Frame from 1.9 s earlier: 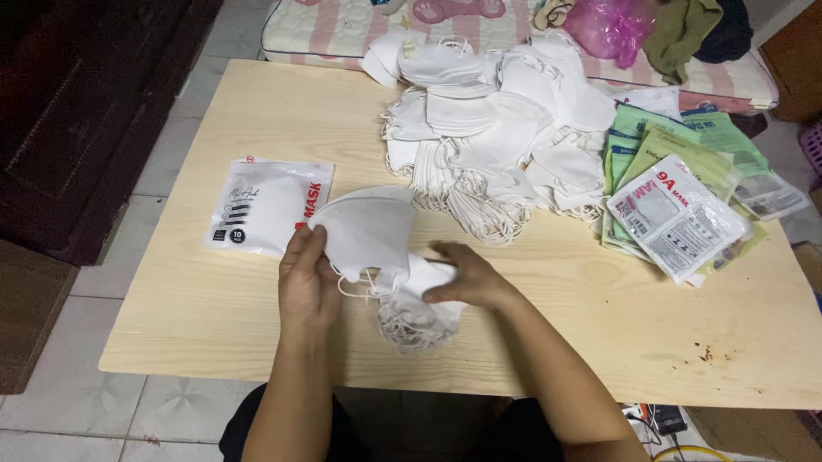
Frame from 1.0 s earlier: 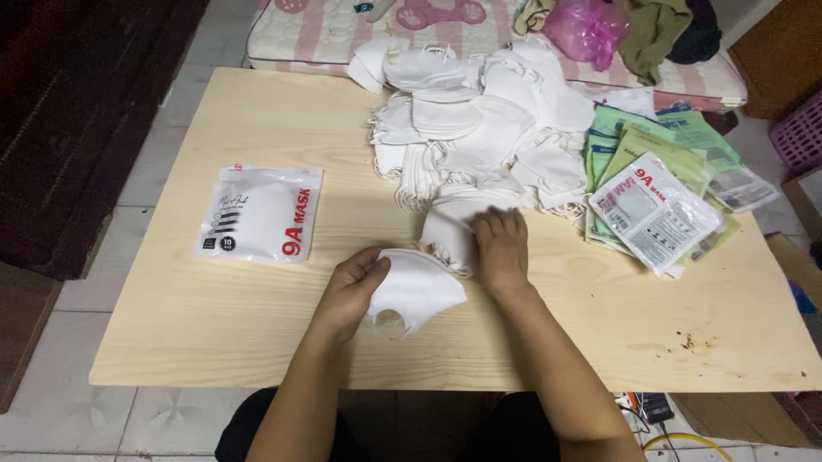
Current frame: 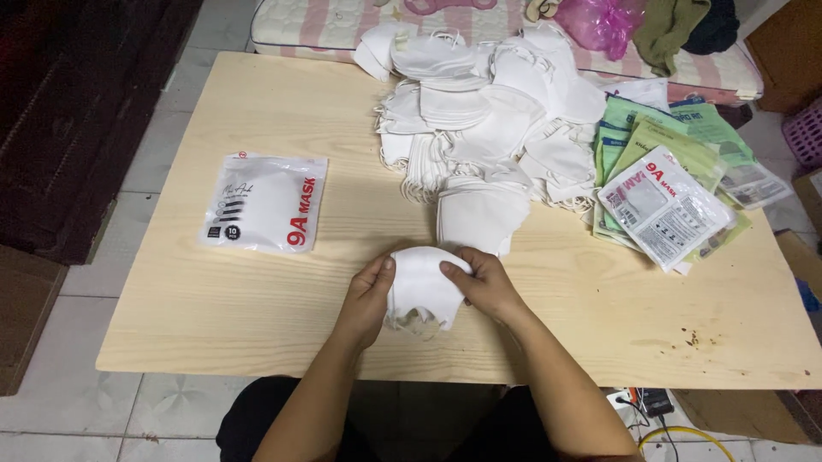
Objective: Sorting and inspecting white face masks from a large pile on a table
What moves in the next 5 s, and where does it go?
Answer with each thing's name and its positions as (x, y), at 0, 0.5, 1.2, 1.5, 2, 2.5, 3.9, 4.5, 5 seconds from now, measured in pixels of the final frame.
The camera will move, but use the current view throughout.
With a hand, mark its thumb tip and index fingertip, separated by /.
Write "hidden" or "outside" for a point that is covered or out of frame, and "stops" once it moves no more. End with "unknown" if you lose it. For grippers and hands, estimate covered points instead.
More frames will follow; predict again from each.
stack of white face masks: (424, 286) (419, 285) (412, 283) (399, 274) (415, 283) (422, 278) (408, 290) (421, 286) (427, 290)
small bunch of white face masks: hidden hidden (474, 227) (471, 247) (440, 269) (429, 267) (450, 253) (428, 281) hidden
left hand: (389, 257)/(403, 245) (383, 258)/(395, 252) (395, 263)/(400, 251) (381, 258)/(386, 246) (387, 260)/(395, 249) (386, 257)/(397, 249) (384, 256)/(397, 252) (399, 265)/(406, 256) (406, 268)/(412, 259)
right hand: (439, 264)/(443, 271) (482, 241)/(482, 235) (483, 231)/(497, 217) (493, 235)/(501, 216) (455, 251)/(457, 241) (447, 248)/(451, 242) (476, 234)/(477, 228) (450, 253)/(453, 243) (487, 237)/(504, 203)

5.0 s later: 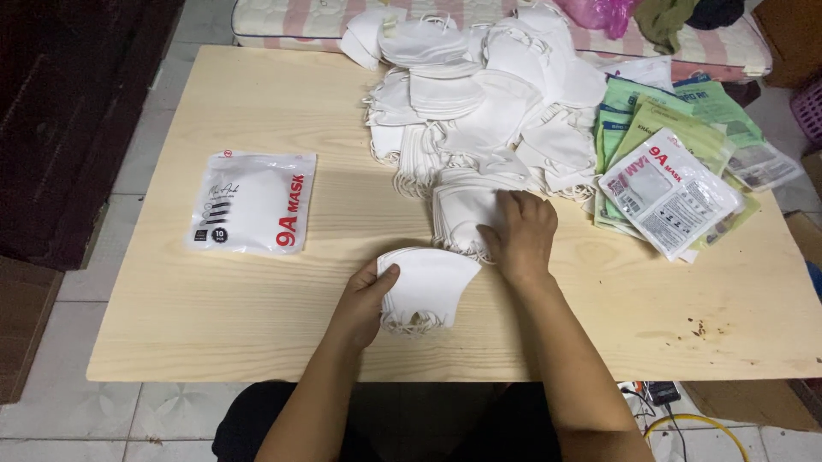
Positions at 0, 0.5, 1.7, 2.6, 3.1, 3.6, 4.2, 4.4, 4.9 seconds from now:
white face mask: (473, 218) (461, 245) hidden hidden hidden hidden hidden hidden hidden
white face mask: hidden hidden (469, 217) (426, 274) hidden hidden hidden hidden hidden
white face mask: hidden hidden hidden hidden hidden (464, 220) (434, 273) (427, 277) hidden
left hand: (400, 266)/(406, 255) (389, 262)/(394, 248) (400, 265)/(406, 252) (394, 259)/(400, 247) (395, 264)/(401, 254) (394, 263)/(401, 252) (392, 262)/(398, 251) (399, 262)/(405, 250) (397, 269)/(392, 235)
right hand: (484, 230)/(501, 194) (470, 236)/(481, 222) (481, 229)/(493, 204) (437, 263)/(446, 255) (476, 219)/(486, 197) (485, 223)/(492, 203) (454, 251)/(454, 244) (442, 258)/(445, 255) (484, 233)/(501, 198)

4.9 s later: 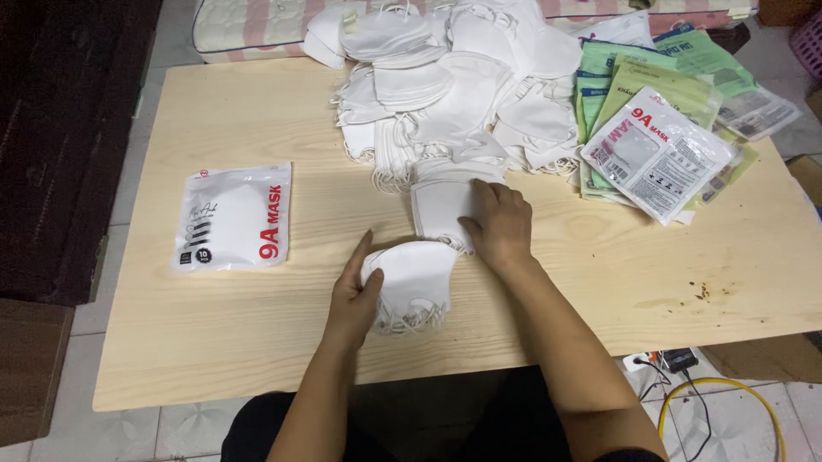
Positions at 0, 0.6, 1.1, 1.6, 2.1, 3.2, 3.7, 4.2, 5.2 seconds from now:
stack of white face masks: (410, 282) (406, 284) (411, 286) (410, 287) (408, 287) (415, 288) (410, 291) (410, 286) (406, 300)
white face mask: (448, 209) (451, 224) (415, 275) hidden hidden hidden hidden hidden hidden
white face mask: hidden hidden hidden hidden hidden (444, 209) (444, 221) (414, 273) hidden
left hand: (376, 269)/(368, 235) (384, 278)/(392, 264) (379, 266)/(388, 263) (379, 268)/(386, 263) (371, 268)/(379, 265) (382, 267)/(393, 266) (377, 264)/(390, 266) (378, 265)/(388, 264) (373, 264)/(384, 268)
right hand: (465, 220)/(478, 183) (477, 206)/(483, 195) (427, 246)/(432, 236) (464, 220)/(470, 198) (483, 200)/(489, 189) (465, 221)/(478, 189) (460, 222)/(465, 189) (426, 253)/(426, 233) (466, 225)/(466, 213)

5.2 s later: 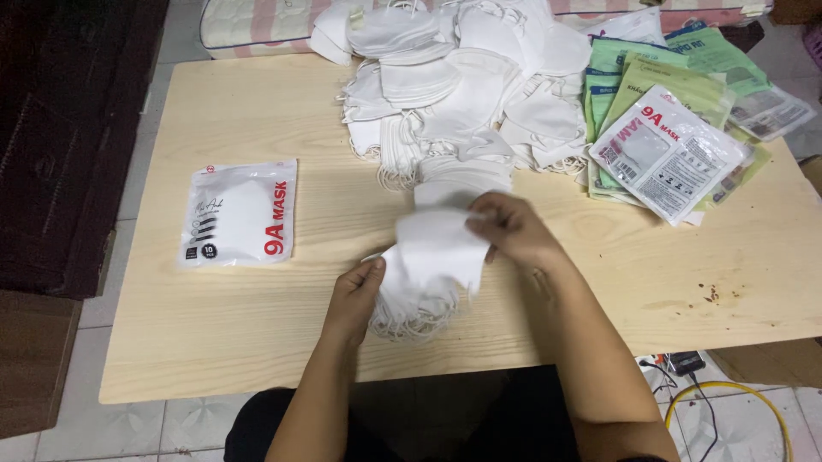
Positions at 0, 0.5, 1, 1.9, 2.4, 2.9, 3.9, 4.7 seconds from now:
stack of white face masks: (411, 298) (415, 286) (417, 290) (416, 291) (410, 284) (403, 285) (413, 293) (415, 281)
white face mask: (441, 248) (419, 273) hidden hidden hidden hidden hidden hidden
white face mask: hidden hidden hidden hidden (460, 209) (459, 221) (421, 260) (418, 271)
left hand: (378, 261)/(389, 266) (391, 267)/(393, 266) (385, 268)/(386, 241) (389, 267)/(394, 264) (380, 262)/(389, 254) (372, 262)/(379, 250) (375, 265)/(384, 254) (379, 269)/(386, 257)
right hand: (472, 223)/(472, 211) (452, 221)/(458, 211) (481, 194)/(486, 187) (478, 208)/(491, 180) (493, 203)/(496, 195) (498, 194)/(501, 183) (453, 223)/(453, 215) (454, 220)/(460, 209)

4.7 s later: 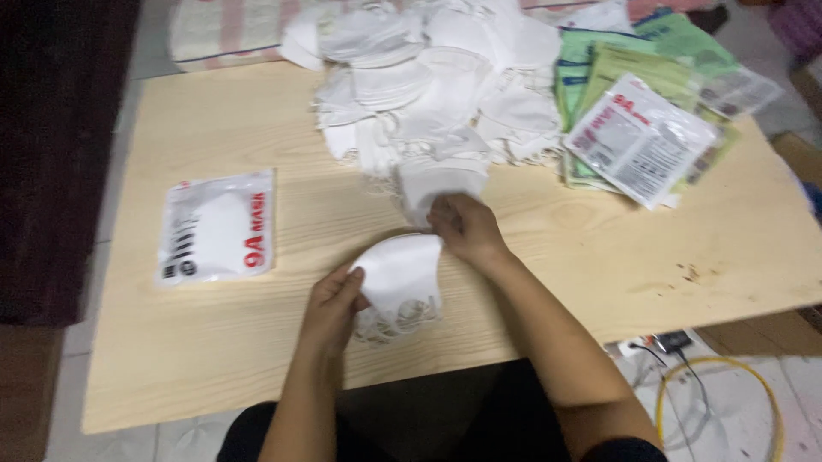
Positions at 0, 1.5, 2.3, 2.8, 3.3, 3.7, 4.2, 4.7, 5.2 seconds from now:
white face mask: hidden hidden (427, 193) (415, 220) (394, 264) hidden hidden hidden hidden
white face mask: hidden hidden hidden hidden hidden hidden (425, 189) (404, 223) (390, 261)
left hand: (362, 273)/(369, 261) (348, 257)/(357, 247) (361, 268)/(363, 250) (361, 260)/(363, 247) (363, 259)/(363, 247) (363, 265)/(361, 244) (365, 267)/(364, 245) (362, 264)/(361, 243) (359, 254)/(361, 240)
right hand: (432, 219)/(438, 208) (416, 234)/(413, 233) (442, 209)/(453, 175) (438, 204)/(445, 198) (408, 243)/(409, 234) (445, 204)/(459, 165) (446, 205)/(453, 163) (433, 202)/(432, 194) (406, 243)/(407, 234)

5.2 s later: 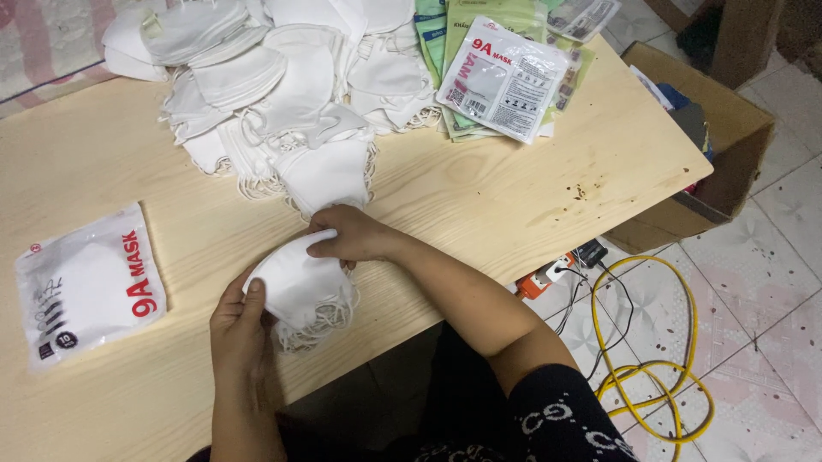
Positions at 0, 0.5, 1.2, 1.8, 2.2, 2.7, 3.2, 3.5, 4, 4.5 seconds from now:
white face mask: hidden hidden (320, 191) (297, 267) hidden hidden hidden hidden hidden hidden
white face mask: hidden hidden hidden hidden hidden (322, 193) (323, 255) (315, 274) hidden hidden
left hand: (258, 278)/(259, 262) (271, 289)/(252, 262) (277, 290)/(277, 274) (256, 280)/(270, 282) (259, 284)/(270, 281) (265, 283)/(269, 271) (253, 282)/(269, 270) (261, 282)/(275, 271) (258, 286)/(271, 275) (264, 280)/(276, 270)
right hand: (310, 251)/(311, 240) (349, 196)/(354, 147) (341, 171)/(334, 159) (319, 226)/(318, 215) (329, 193)/(332, 167) (347, 171)/(350, 166) (338, 214)/(339, 205) (330, 232)/(333, 225) (360, 194)/(363, 158) (363, 158)/(370, 153)

